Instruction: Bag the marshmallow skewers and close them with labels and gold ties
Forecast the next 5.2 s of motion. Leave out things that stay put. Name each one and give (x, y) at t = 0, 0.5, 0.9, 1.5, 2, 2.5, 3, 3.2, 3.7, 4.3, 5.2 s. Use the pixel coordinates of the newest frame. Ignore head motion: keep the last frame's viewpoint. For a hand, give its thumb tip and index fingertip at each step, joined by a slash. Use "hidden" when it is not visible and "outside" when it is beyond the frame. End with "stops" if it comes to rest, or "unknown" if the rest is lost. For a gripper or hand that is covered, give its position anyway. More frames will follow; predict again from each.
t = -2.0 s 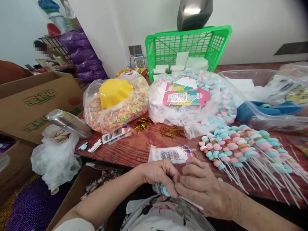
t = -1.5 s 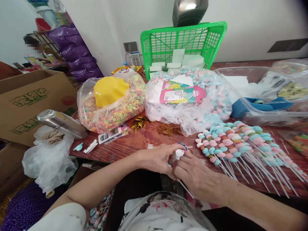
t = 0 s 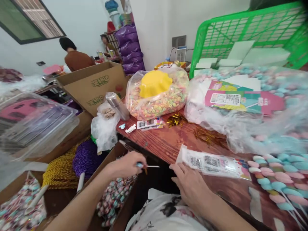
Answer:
pastel marshmallow skewer: hidden hidden hidden outside (280, 199) (284, 205) outside outside outside (279, 180) (264, 174)
printed clear candy bag: (214, 164) (214, 164) (214, 164) (199, 158) (205, 162) (210, 162) (223, 166) stops
left hand: (140, 172)/(145, 173) (230, 179)/(229, 174) (216, 165)/(219, 169) (216, 160)/(216, 164) (218, 162)/(215, 167) (217, 164)/(215, 170) (250, 159)/(241, 166) (261, 160)/(253, 162) (260, 161)/(259, 160) (263, 159)/(260, 154) (257, 148)/(262, 155)
right hand: (179, 177)/(173, 176) (236, 211)/(226, 209) outside outside outside outside outside outside outside outside (289, 210)/(282, 197)

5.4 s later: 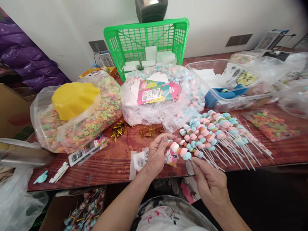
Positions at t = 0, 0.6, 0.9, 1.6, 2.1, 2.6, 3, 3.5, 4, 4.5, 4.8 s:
pastel marshmallow skewer: (179, 150) (201, 155) (200, 157) (191, 164) (181, 167) (176, 163) (168, 166) (174, 173) (172, 173) (169, 165) (166, 169)
printed clear candy bag: (146, 159) (160, 155) (162, 154) (162, 153) (165, 156) (166, 160) (164, 166) (172, 176) (170, 174) (168, 166) (167, 169)
left hand: (168, 137)/(174, 139) (160, 158)/(163, 162) (160, 156)/(160, 160) (162, 158)/(163, 158) (165, 160)/(164, 163) (173, 173)/(169, 155) (178, 175)/(170, 168) (191, 203)/(185, 174) (183, 197)/(181, 160) (173, 173)/(169, 169) (180, 180)/(174, 173)
right hand: (194, 165)/(188, 159) (220, 177)/(218, 168) (221, 179)/(217, 172) (214, 182)/(209, 177) (209, 176)/(198, 172) (206, 171)/(195, 167) (196, 168)/(184, 164) (194, 174)/(188, 174) (192, 171)/(186, 172) (195, 161)/(193, 167) (178, 167)/(177, 172)

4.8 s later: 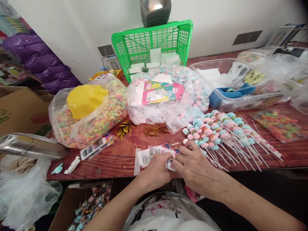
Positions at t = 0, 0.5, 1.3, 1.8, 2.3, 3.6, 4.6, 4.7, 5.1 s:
pastel marshmallow skewer: (168, 165) (162, 172) (160, 187) (170, 183) (154, 195) (117, 176) (151, 163) (152, 168) (163, 167)
printed clear candy bag: (168, 165) (162, 172) (160, 187) (170, 183) (154, 195) (117, 176) (151, 163) (152, 168) (163, 167)
gold twist tie: hidden hidden hidden hidden hidden hidden (163, 152) (163, 153) (175, 161)
left hand: (182, 176)/(176, 169) (171, 153)/(174, 158) (172, 163)/(170, 177) (182, 190)/(174, 196) (172, 181)/(169, 187) (120, 156)/(125, 160) (162, 153)/(162, 156) (164, 157)/(164, 160) (172, 159)/(173, 161)
right hand: (180, 164)/(178, 168) (178, 150)/(171, 150) (180, 153)/(171, 149) (183, 175)/(181, 183) (179, 181)/(164, 177) (140, 132)/(140, 133) (164, 153)/(162, 141) (166, 159)/(163, 138) (182, 165)/(182, 170)

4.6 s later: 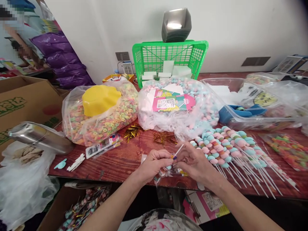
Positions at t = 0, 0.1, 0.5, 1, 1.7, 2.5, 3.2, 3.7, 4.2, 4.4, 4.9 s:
pastel marshmallow skewer: (163, 172) (163, 177) (174, 178) (183, 187) (191, 194) (182, 181) (188, 147) (191, 198) (137, 196) (76, 227) hidden
printed clear candy bag: (163, 172) (163, 177) (174, 178) (183, 187) (191, 194) (182, 181) (188, 147) (191, 198) (137, 196) (76, 227) hidden
gold twist tie: (175, 162) (175, 163) (186, 173) (184, 168) (202, 185) (195, 178) (189, 170) (183, 162) (143, 191) (88, 213) hidden
left hand: (176, 162)/(174, 165) (178, 167)/(176, 171) (185, 170)/(184, 173) (192, 174)/(188, 186) (206, 191)/(198, 198) (191, 214)/(180, 204) (187, 166)/(190, 163) (181, 176)/(179, 157) (140, 200)/(144, 195) outside (179, 175)/(182, 173)
right hand: (176, 163)/(174, 150) (177, 169)/(175, 147) (193, 179)/(193, 183) (195, 174)/(185, 168) (202, 190)/(204, 198) (192, 197)/(184, 204) (196, 168)/(194, 180) (190, 167)/(184, 165) (145, 192)/(147, 200) (145, 201)/(137, 197) (203, 205)/(199, 212)

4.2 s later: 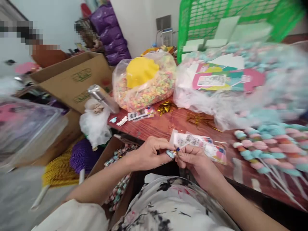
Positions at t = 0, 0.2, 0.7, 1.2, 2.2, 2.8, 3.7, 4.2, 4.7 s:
pastel marshmallow skewer: (169, 154) (124, 156) hidden hidden hidden hidden hidden hidden hidden
printed clear candy bag: (169, 154) (124, 156) hidden hidden hidden hidden hidden hidden hidden
gold twist tie: (175, 152) (130, 152) hidden hidden hidden hidden hidden hidden hidden
pastel marshmallow skewer: hidden hidden hidden hidden (253, 162) (256, 165) (257, 162) (269, 173) (268, 174)
printed clear candy bag: (198, 146) (198, 146) (198, 146) (200, 138) (200, 140) (198, 140) (199, 141) (200, 140) (205, 142)
left hand: (172, 157)/(176, 155) (124, 163)/(125, 162) (210, 155)/(214, 155) (206, 143)/(204, 149) (207, 150)/(206, 150) (198, 146)/(203, 146) (199, 143)/(202, 143) (202, 146)/(204, 147) (201, 139)/(201, 143)
right hand: (177, 154)/(177, 160) (175, 160)/(168, 155) (236, 189)/(229, 192) outside (300, 182)/(287, 186) (301, 186)/(285, 183) (290, 170)/(283, 172) (307, 183)/(302, 186) outside/(300, 185)

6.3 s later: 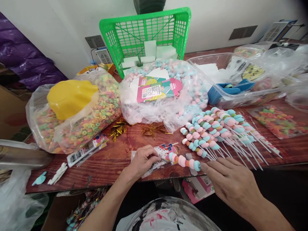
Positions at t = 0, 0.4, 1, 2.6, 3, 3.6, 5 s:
pastel marshmallow skewer: (184, 161) (185, 163) (180, 165) (188, 170) (186, 169) (178, 169) (184, 175)
printed clear candy bag: (160, 154) (161, 154) (161, 158) (177, 174) (175, 170) (172, 169) (177, 180)
left hand: (160, 158)/(159, 160) (160, 158)/(158, 159) (160, 161)/(159, 164) (197, 197)/(192, 176) (196, 186)/(184, 174) (192, 185)/(180, 171) (199, 216)/(193, 190)
right hand: (211, 169)/(202, 168) (212, 172)/(203, 170) (207, 166)/(198, 166) (216, 160)/(216, 168) (218, 170)/(214, 175) (209, 171)/(204, 175) (209, 163)/(209, 174)

